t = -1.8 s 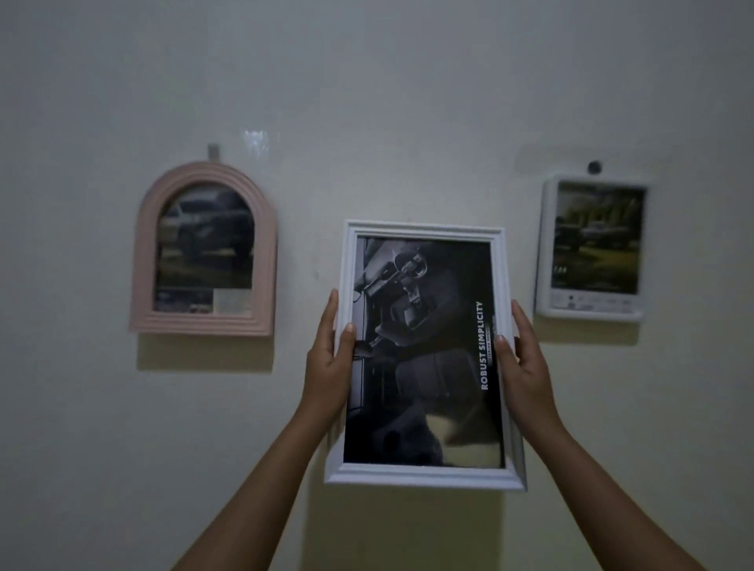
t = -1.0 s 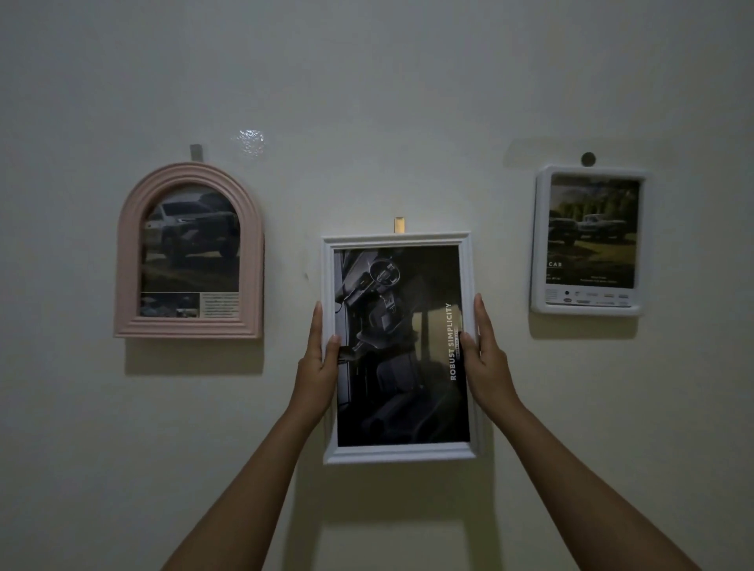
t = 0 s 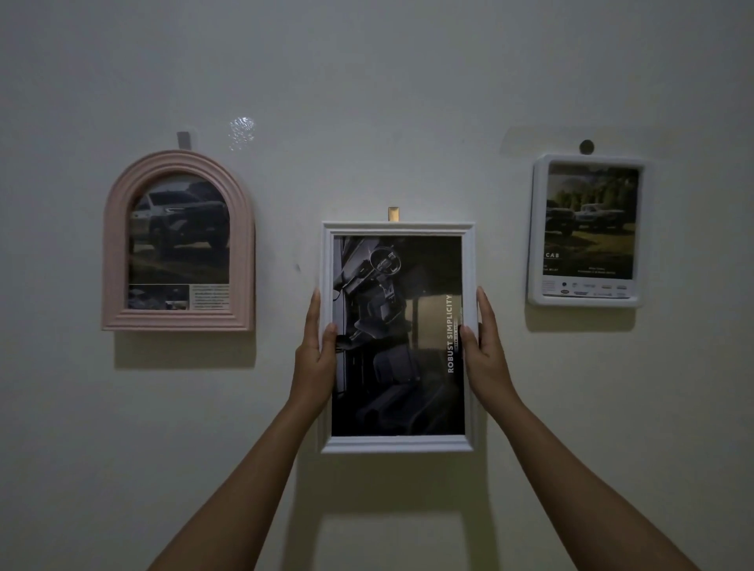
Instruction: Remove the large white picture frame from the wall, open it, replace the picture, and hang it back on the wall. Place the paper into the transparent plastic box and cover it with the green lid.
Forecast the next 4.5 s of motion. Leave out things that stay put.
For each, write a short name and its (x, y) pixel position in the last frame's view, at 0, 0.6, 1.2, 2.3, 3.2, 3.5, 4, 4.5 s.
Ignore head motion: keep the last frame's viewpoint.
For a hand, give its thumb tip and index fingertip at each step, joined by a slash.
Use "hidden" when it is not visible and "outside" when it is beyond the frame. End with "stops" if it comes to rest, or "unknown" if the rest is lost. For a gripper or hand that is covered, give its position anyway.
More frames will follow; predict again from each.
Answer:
large white picture frame: (397, 334) (393, 340) (393, 330) (391, 328) (393, 327) (385, 411) stops
left hand: (333, 324)/(316, 291) (326, 329)/(310, 296) (327, 317)/(312, 285) (328, 341)/(309, 306) (326, 343)/(312, 313) (337, 371)/(329, 344) outside outside
right hand: (464, 325)/(477, 289) (460, 331)/(473, 294) (462, 322)/(474, 285) (456, 334)/(470, 299) (460, 340)/(474, 307) (483, 379)/(487, 353) outside outside

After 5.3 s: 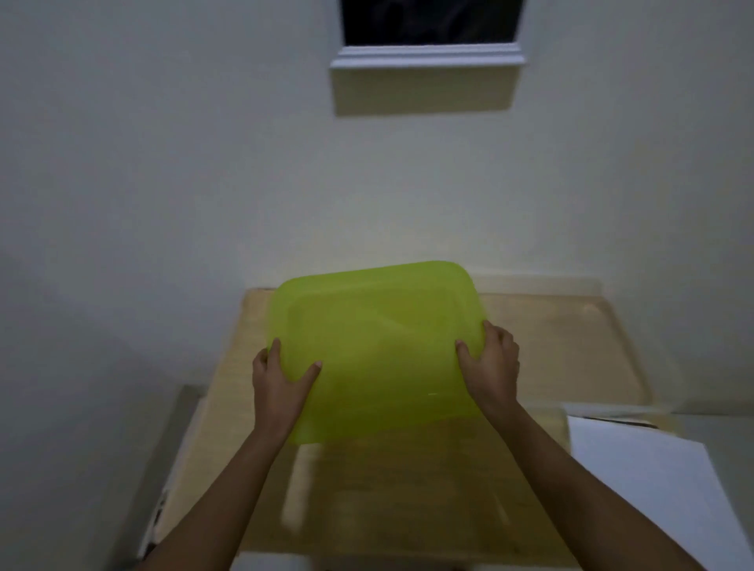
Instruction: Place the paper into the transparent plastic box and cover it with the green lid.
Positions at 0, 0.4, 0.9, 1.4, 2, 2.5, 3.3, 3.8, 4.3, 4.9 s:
green plastic lid: (377, 350) (297, 392) (313, 401) (314, 393) stops
white sheet of paper: (666, 500) (666, 500) (666, 500) (666, 500) (660, 566) outside outside (636, 426) (546, 344) (556, 334)
left hand: (318, 364)/(276, 341) (243, 411)/(207, 387) (257, 417)/(231, 387) (515, 473)/(506, 446) (634, 478)/(591, 432) (631, 488)/(609, 433) (644, 515)/(662, 496) (553, 372)/(562, 346) (475, 322)/(477, 299) (487, 330)/(478, 312)
right hand: (460, 342)/(487, 323) (378, 383)/(403, 366) (396, 407)/(416, 385) (653, 518)/(658, 497) (722, 537)/(726, 516) (733, 549)/(745, 526) outside outside/(753, 424) (647, 321)/(646, 318) (626, 321)/(638, 302)

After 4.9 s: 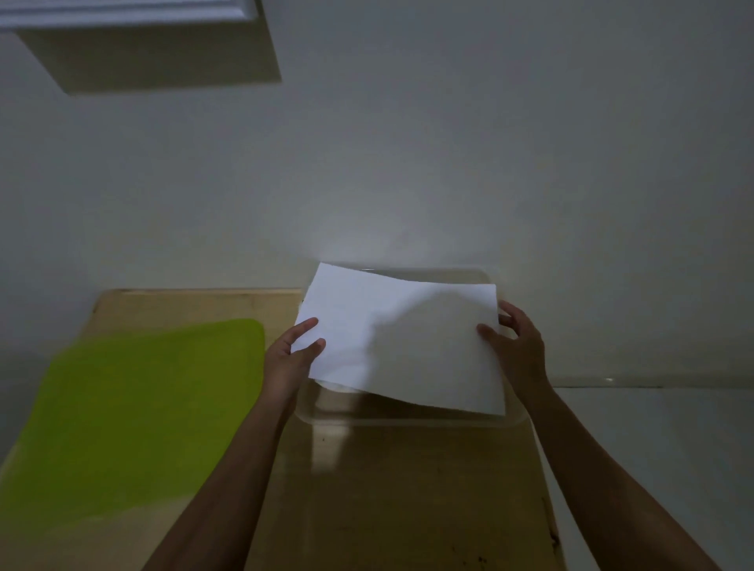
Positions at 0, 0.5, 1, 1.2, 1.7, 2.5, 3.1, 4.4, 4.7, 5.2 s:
green plastic lid: (144, 414) (144, 414) (144, 414) (144, 414) (144, 414) (153, 417) (129, 404) (406, 351) (412, 341) (410, 344)
white sheet of paper: (403, 341) (403, 347) (407, 349) (404, 349) (395, 356) (395, 356) (395, 356) hidden hidden hidden
left hand: (324, 341)/(318, 320) (352, 375)/(332, 351) (368, 358)/(342, 332) (378, 366)/(354, 335) (334, 322)/(319, 296) (74, 438)/(44, 407) (45, 429)/outside (340, 351)/(299, 327) (346, 343)/(306, 318) (349, 345)/(302, 316)
right hand: (479, 325)/(500, 301) (472, 345)/(481, 325) (459, 350)/(480, 319) (438, 362)/(450, 328) (398, 330)/(414, 299) (213, 416)/(252, 385) (196, 391)/(235, 359) (488, 350)/(516, 334) (497, 340)/(523, 323) (496, 344)/(520, 322)

